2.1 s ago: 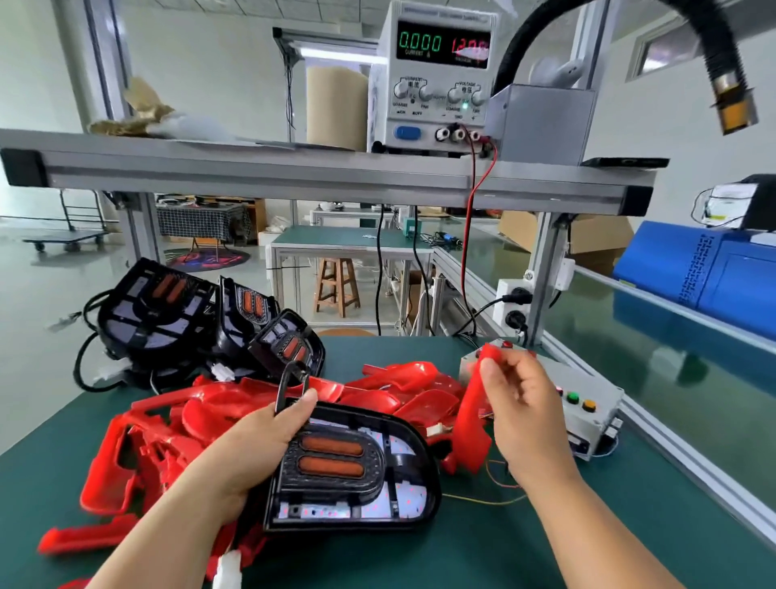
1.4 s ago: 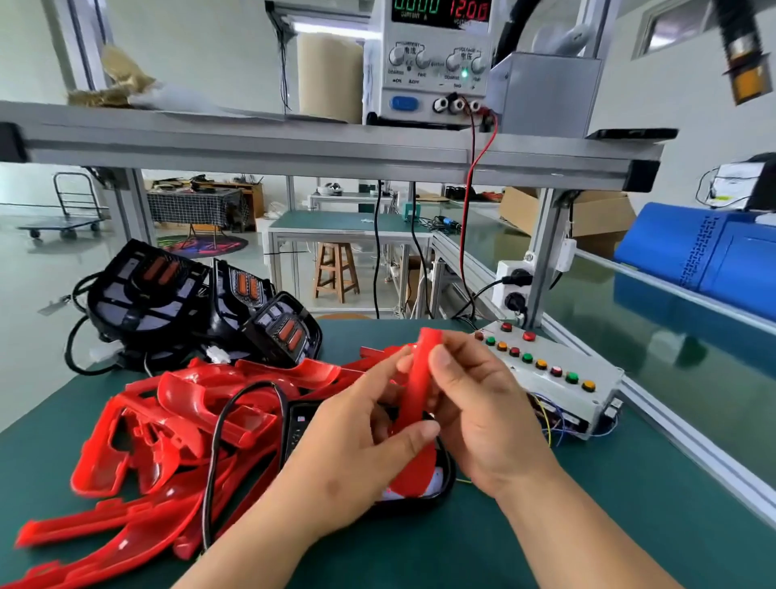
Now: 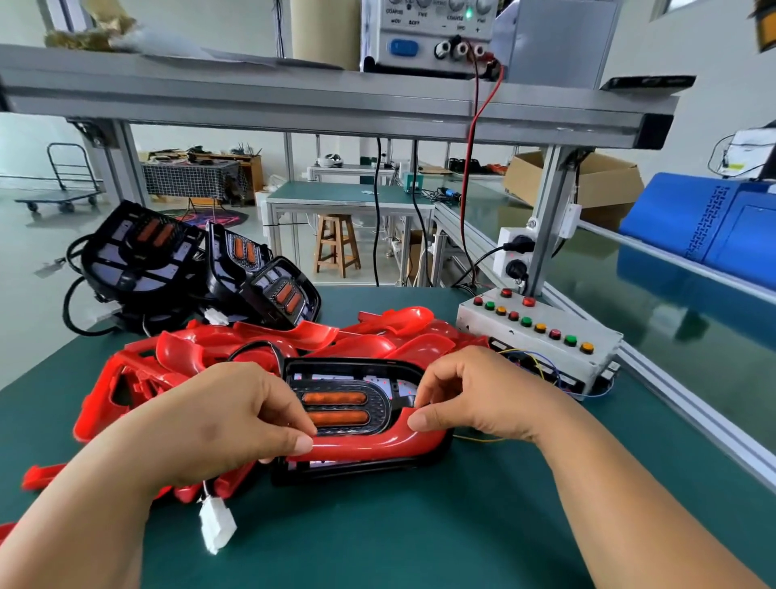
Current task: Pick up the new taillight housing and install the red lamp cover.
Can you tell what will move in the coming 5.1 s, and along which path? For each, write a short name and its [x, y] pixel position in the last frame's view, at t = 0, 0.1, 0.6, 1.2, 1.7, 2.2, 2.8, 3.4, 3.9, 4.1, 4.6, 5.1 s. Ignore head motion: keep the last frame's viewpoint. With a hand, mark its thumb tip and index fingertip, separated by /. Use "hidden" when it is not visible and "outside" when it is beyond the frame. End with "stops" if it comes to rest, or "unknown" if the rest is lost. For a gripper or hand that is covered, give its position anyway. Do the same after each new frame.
black taillight housing: [361, 415] [361, 415] [361, 415] [361, 415] [359, 419] [355, 346] [357, 335] [367, 330] [355, 405] [356, 408] [359, 416] [360, 416]
red lamp cover: [370, 444] [371, 447] [377, 448] [375, 449] [368, 450] [363, 383] [362, 373] [367, 365] [368, 439] [368, 443] [370, 455] [369, 455]
red lamp cover: hidden hidden hidden hidden hidden hidden hidden hidden hidden hidden [180, 314] [192, 278]
left hand: [321, 443]/[326, 436] [324, 454]/[322, 442] [320, 473]/[321, 460] [316, 467]/[303, 462] [304, 455]/[294, 427] [297, 382]/[312, 341] [290, 367]/[312, 339] [280, 352]/[297, 322] [178, 347]/[178, 326] [218, 346]/[187, 321] [200, 329]/[137, 272] [194, 265]/[195, 232]
right hand: [401, 425]/[414, 410] [401, 422]/[411, 412] [402, 405]/[410, 407] [406, 400]/[439, 408] [400, 393]/[425, 380] [414, 337]/[405, 351] [411, 353]/[403, 333] [425, 343]/[409, 335] [411, 400]/[399, 402] [411, 410]/[408, 411] [411, 421]/[414, 390] [411, 422]/[407, 388]

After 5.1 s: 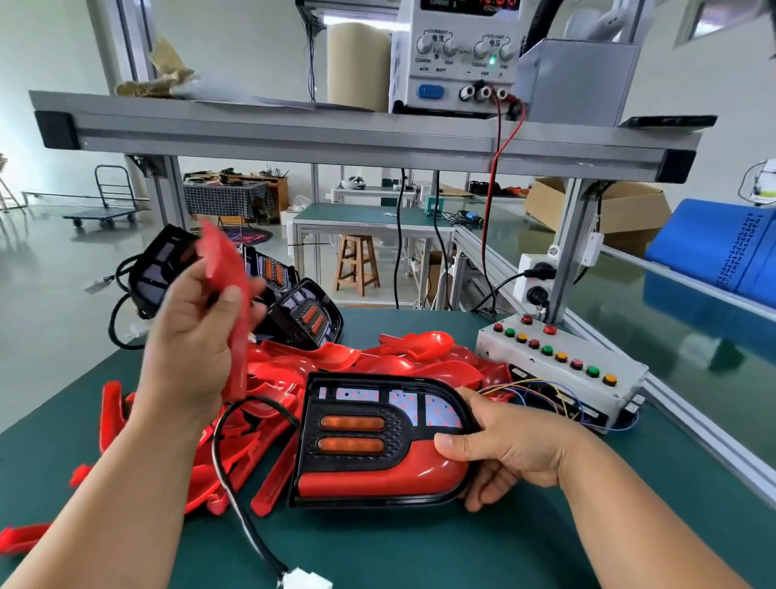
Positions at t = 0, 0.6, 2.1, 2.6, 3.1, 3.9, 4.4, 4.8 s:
black taillight housing: [383, 440] [384, 439] [383, 438] [387, 442] [377, 382] [390, 370] stops
red lamp cover: [388, 479] [388, 478] [385, 475] [391, 480] [374, 430] [393, 408] stops
red lamp cover: [230, 301] [338, 350] [231, 370] [240, 367] stops
left hand: [233, 290]/[236, 260] [364, 359]/[362, 309] [331, 373]/[319, 330] [332, 508]/[353, 395] [324, 436]/[339, 368] [344, 405]/[349, 385] [338, 420]/[348, 382] [329, 410]/[346, 383]
right hand: [430, 448]/[426, 413] [428, 438]/[428, 408] [428, 444]/[428, 413] [432, 447]/[428, 421] [417, 407]/[425, 364] [438, 375]/[434, 341] [434, 389]/[428, 349] [433, 395]/[421, 364]

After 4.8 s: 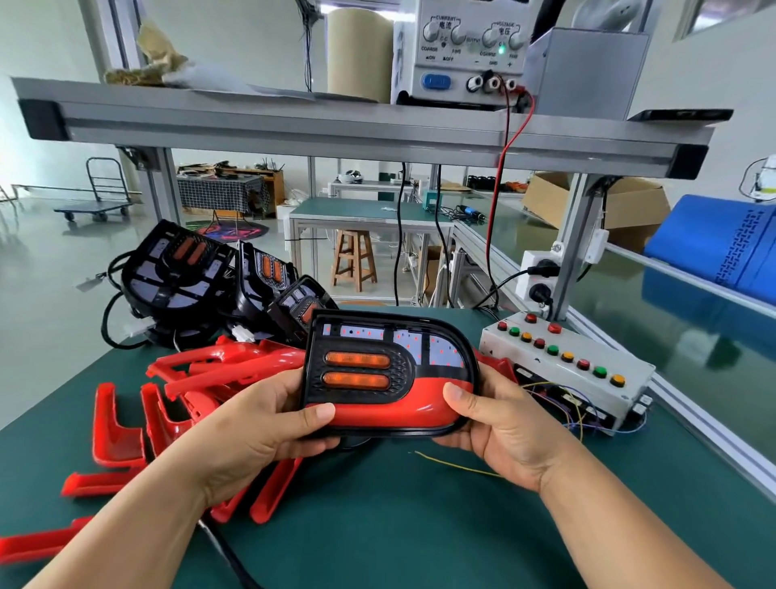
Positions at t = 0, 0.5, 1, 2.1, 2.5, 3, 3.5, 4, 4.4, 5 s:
black taillight housing: [389, 373] [391, 366] [381, 432] [387, 435] [382, 435] [396, 433] [383, 435] stops
red lamp cover: [393, 412] [394, 406] [386, 471] [393, 469] [387, 470] [397, 469] [386, 472] stops
left hand: [333, 415]/[350, 387] [336, 409]/[351, 382] [321, 474]/[338, 457] [325, 479]/[337, 467] [313, 375]/[305, 383] [439, 385]/[435, 361] [428, 368]/[442, 346] [325, 369]/[342, 339] [258, 332]/[279, 333] [255, 352]/[276, 308]
right hand: [441, 399]/[427, 365] [443, 390]/[428, 365] [441, 428]/[432, 417] [432, 431]/[437, 419] [434, 419]/[439, 427] [428, 413]/[449, 392] [427, 419]/[446, 397] [429, 420]/[437, 414] [429, 427]/[433, 423] [433, 432]/[431, 429]

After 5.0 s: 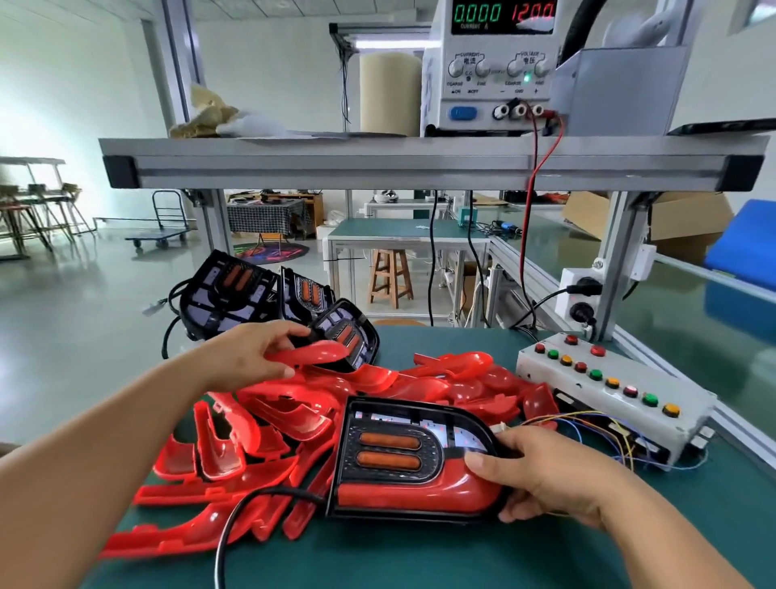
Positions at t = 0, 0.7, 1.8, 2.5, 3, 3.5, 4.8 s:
red lamp cover: [297, 355] [305, 369] stops
red lamp cover: hidden hidden [442, 410] [425, 418] stops
left hand: [293, 374]/[313, 332] [326, 437]/[319, 422] [492, 392]/[496, 371] [378, 399]/[390, 398] [373, 408]/[389, 402] stops
right hand: [464, 460]/[464, 456] [465, 468]/[469, 449] [478, 397]/[475, 409] [490, 409]/[494, 440] [461, 422]/[481, 454] [456, 426]/[480, 461] [459, 428]/[457, 411]

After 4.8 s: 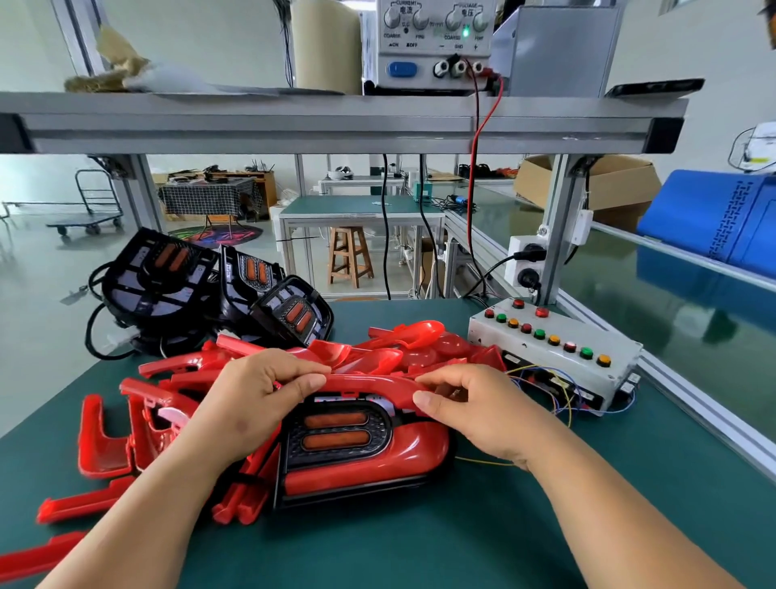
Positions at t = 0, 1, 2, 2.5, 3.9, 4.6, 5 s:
black taillight housing: [361, 440] [362, 438] [366, 412] [366, 411] [355, 398] stops
red lamp cover: [371, 468] [370, 471] [372, 451] [366, 506] [357, 441] [355, 431] [357, 430]
red lamp cover: [370, 387] [369, 390] [373, 367] stops
left hand: [320, 377]/[334, 371] [322, 395]/[326, 369] [310, 353]/[336, 354] [314, 354]/[335, 355] [329, 388]/[348, 382] [307, 425]/[309, 422] [305, 428]/[308, 419]
right hand: [410, 394]/[409, 378] [408, 398]/[407, 406] [412, 373]/[409, 367] [410, 370]/[409, 371] [419, 407]/[425, 424] [401, 396]/[419, 422] [403, 384]/[425, 426]

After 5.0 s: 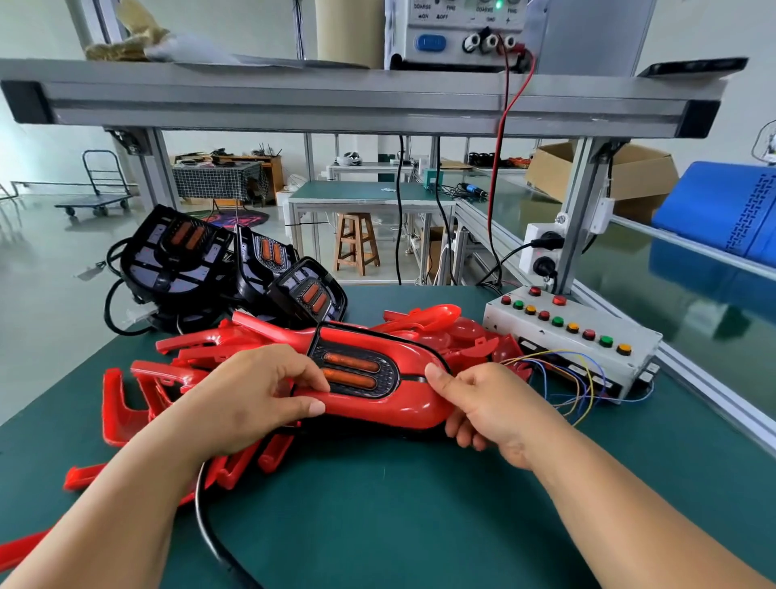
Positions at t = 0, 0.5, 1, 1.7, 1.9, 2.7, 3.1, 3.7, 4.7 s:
black taillight housing: [376, 376] [376, 376] [376, 376] [376, 376] [373, 375] [393, 335] [394, 343] [396, 364] [396, 367]
red lamp cover: [376, 409] [374, 411] [375, 407] [374, 407] [374, 407] [395, 373] [397, 373] [398, 397] [408, 401]
red lamp cover: [390, 347] [390, 347] [390, 347] [390, 347] [386, 344] [400, 297] [415, 517] [415, 517] [400, 353]
left hand: [327, 405]/[330, 396] [324, 404]/[327, 394] [328, 402]/[332, 393] [330, 405]/[333, 389] [322, 414]/[313, 359] [337, 381]/[345, 337] [338, 376]/[350, 349] [341, 397]/[343, 351] [397, 366]/[406, 313]
right hand: [423, 366]/[443, 408] [412, 379]/[455, 392] [414, 401]/[452, 408] [416, 394]/[454, 396] [415, 392]/[447, 370] [445, 357]/[438, 327] [439, 355]/[436, 349] [435, 376]/[431, 358] [434, 383]/[436, 357]

